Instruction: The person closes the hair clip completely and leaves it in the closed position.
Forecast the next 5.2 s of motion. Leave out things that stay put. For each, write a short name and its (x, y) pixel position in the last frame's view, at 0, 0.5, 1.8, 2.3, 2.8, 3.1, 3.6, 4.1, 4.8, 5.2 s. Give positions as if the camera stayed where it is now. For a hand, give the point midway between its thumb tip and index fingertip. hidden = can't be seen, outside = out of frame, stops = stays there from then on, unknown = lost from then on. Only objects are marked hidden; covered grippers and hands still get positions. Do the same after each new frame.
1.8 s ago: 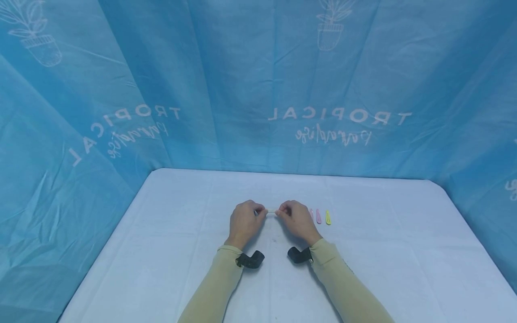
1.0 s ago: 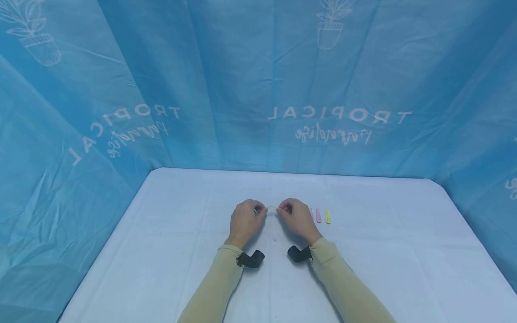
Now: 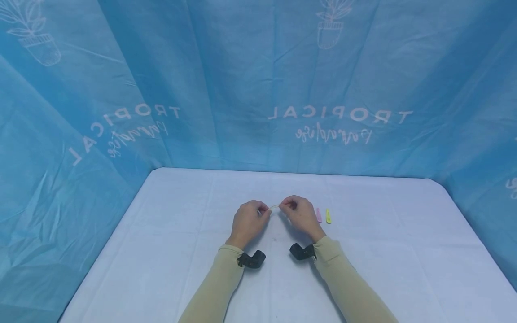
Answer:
pale yellow snap hair clip: (275, 207) (276, 208) (293, 212) (296, 213) stops
left hand: (270, 211) (272, 213) (292, 217) (296, 219) (296, 219) (296, 219) (286, 216) (267, 214) (256, 213) (257, 214)
right hand: (282, 206) (284, 204) (295, 202) (299, 206) (300, 208) (299, 207) (296, 204) (290, 204) (276, 206) (268, 206)

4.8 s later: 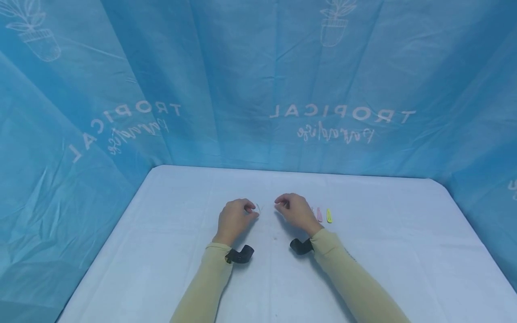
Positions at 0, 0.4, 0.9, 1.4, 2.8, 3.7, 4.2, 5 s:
right hand: (277, 205) (269, 205) (261, 204) (262, 205) (261, 206) (266, 202) (270, 205) (272, 209)

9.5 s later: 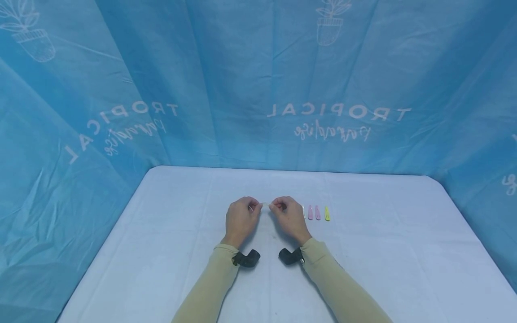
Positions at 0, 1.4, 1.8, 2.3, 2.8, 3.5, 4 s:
pale yellow snap hair clip: (266, 204) (268, 202) (269, 203) (271, 205) (277, 209) (282, 209) (284, 210)
left hand: (260, 205) (263, 206) (265, 208) (269, 211) (275, 214) (281, 215) (283, 215)
right hand: (273, 206) (276, 200) (276, 200) (277, 200) (280, 200) (283, 200) (287, 202)

